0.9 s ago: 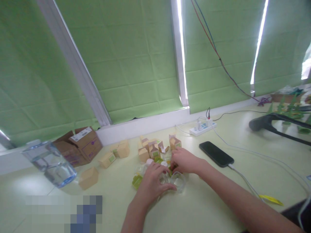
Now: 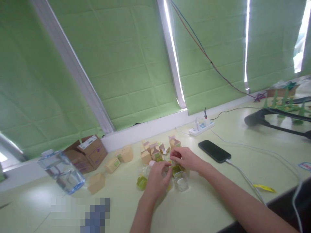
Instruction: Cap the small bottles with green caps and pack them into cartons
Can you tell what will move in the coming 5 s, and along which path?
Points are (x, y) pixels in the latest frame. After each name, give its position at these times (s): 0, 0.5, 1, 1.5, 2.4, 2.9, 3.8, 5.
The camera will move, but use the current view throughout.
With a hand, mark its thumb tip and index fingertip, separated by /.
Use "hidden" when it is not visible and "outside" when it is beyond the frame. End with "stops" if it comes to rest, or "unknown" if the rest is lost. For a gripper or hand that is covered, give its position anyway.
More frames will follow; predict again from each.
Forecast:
green square cap: (176, 169) (177, 167) (175, 189) (163, 156) (164, 161) (166, 160) stops
small gold insert: (170, 159) (171, 148) (169, 148) (169, 151) (166, 158) hidden hidden hidden
left hand: (171, 169)/(172, 166) (177, 174)/(181, 169) (180, 196)/(180, 182) (168, 160)/(162, 149) (168, 166)/(164, 154) (169, 168)/(166, 156) (171, 166)/(163, 160) (172, 166)/(163, 160)
right hand: (171, 158)/(171, 159) (174, 152)/(170, 149) (172, 150)/(170, 148) (172, 152)/(170, 148) (169, 162)/(167, 160) (169, 161)/(169, 162) (167, 161)/(168, 161) (169, 159)/(167, 158)

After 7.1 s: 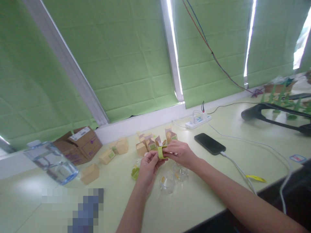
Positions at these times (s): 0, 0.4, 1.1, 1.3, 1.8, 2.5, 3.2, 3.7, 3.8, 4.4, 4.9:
green square cap: (161, 153) (162, 153) (164, 155) (165, 153) (178, 150) hidden hidden hidden hidden hidden hidden
small white rounded bottle: hidden hidden hidden hidden (172, 152) (164, 148) (164, 148) (164, 150) (164, 150) (161, 151) (161, 152)
left hand: (160, 154)/(161, 153) (160, 154)/(160, 153) (161, 156)/(162, 157) (157, 152)/(160, 150) (156, 152)/(157, 148) (159, 154)/(157, 146) stops
right hand: (163, 155)/(160, 153) (161, 163)/(159, 144) (162, 166)/(160, 151) (162, 166)/(160, 149) (172, 153)/(172, 150) (165, 153)/(163, 142) (165, 151)/(164, 144) (164, 153)/(164, 148) (164, 153)/(164, 148) (162, 157)/(159, 149) (162, 156)/(157, 149)

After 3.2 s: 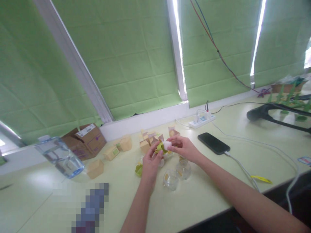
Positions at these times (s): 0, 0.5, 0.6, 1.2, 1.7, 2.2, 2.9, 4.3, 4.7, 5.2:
green square cap: (161, 148) (161, 149) (161, 149) (159, 150) (160, 149) hidden hidden (155, 153) (155, 153) (161, 150)
small white rounded bottle: (168, 146) (167, 147) (167, 148) (165, 149) (165, 150) (165, 150) (165, 151) (156, 148) (158, 149) (165, 148)
clear plastic cover with yellow sticker: (171, 180) (171, 180) (171, 180) (171, 180) (171, 180) (171, 180) (171, 180) (169, 175) (169, 146) (172, 148)
right hand: (169, 149)/(167, 142) (168, 151)/(167, 146) (168, 151)/(167, 146) (165, 154)/(163, 147) (166, 153)/(161, 147) (166, 155)/(160, 147) (165, 156)/(159, 147) (171, 184)/(166, 169) (172, 153)/(166, 139) (173, 143)/(169, 141)

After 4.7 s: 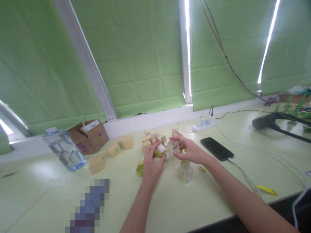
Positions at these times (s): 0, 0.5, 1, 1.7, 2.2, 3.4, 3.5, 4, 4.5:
green square cap: (158, 153) (164, 150) (169, 153) (171, 152) (171, 152) (172, 164) stops
small white rounded bottle: (161, 148) (169, 148) (173, 152) (174, 152) (174, 152) hidden hidden hidden hidden
clear plastic cover with yellow sticker: (173, 146) (176, 149) (176, 151) (174, 152) (174, 152) (172, 170) stops
left hand: (165, 154)/(160, 143) (169, 155)/(163, 145) (172, 159)/(167, 147) (169, 157)/(167, 148) (169, 156)/(168, 148) (169, 169)/(167, 183) (169, 169)/(167, 184) (169, 167)/(166, 182) (170, 166)/(167, 180)
right hand: (176, 154)/(171, 140) (178, 144)/(173, 142) (177, 141)/(171, 146) (175, 155)/(169, 146) (173, 158)/(168, 147) (170, 168)/(165, 164) (170, 168)/(165, 164) (177, 151)/(173, 151) (187, 163)/(184, 164)

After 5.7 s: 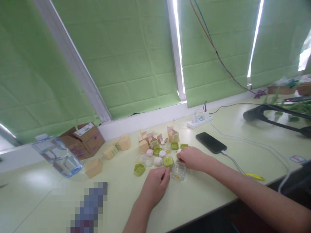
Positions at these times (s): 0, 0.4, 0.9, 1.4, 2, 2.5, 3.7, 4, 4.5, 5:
green square cap: (184, 146) (184, 146) (182, 139) (179, 133) (162, 150) (164, 154) (166, 153) (167, 153) (168, 154) (170, 155)
small gold insert: hidden hidden hidden hidden (173, 144) (167, 152) hidden hidden hidden hidden
left hand: (169, 169)/(166, 183) (175, 154)/(177, 157) (190, 148)/(186, 145) (181, 138)/(182, 131) (163, 156)/(159, 145) (165, 160)/(165, 147) (166, 159)/(166, 147) (167, 159)/(167, 147) (168, 160)/(166, 146) (168, 160)/(169, 147)
right hand: (182, 160)/(184, 162) (185, 162)/(186, 164) (187, 161)/(186, 163) (188, 161)/(186, 162) (177, 147)/(173, 146) (168, 154)/(166, 152) (169, 154)/(168, 157) (170, 155)/(169, 150) (171, 154)/(169, 154) (170, 155)/(172, 159)

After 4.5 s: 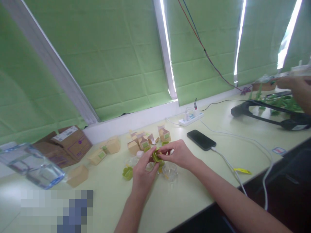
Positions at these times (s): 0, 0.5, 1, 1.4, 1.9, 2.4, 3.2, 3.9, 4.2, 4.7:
green square cap: (156, 157) (158, 157) (156, 153) (158, 154) (158, 159) (158, 158) (154, 156) (150, 155) stops
small white rounded bottle: hidden hidden hidden hidden hidden hidden hidden (172, 152) (170, 148) (158, 150)
left hand: (157, 162)/(155, 148) (158, 163)/(158, 149) (158, 160)/(154, 147) (158, 160)/(154, 148) (155, 158)/(157, 162) (151, 156)/(152, 162) (158, 162)/(153, 150) (154, 160)/(148, 149) stops
right hand: (160, 156)/(159, 157) (159, 157)/(162, 161) (161, 150)/(158, 151) (161, 151)/(163, 159) (160, 154)/(165, 161) (161, 153)/(167, 160) (164, 145)/(165, 153) (172, 156)/(170, 151) (169, 150)/(167, 146) (157, 152)/(156, 146)

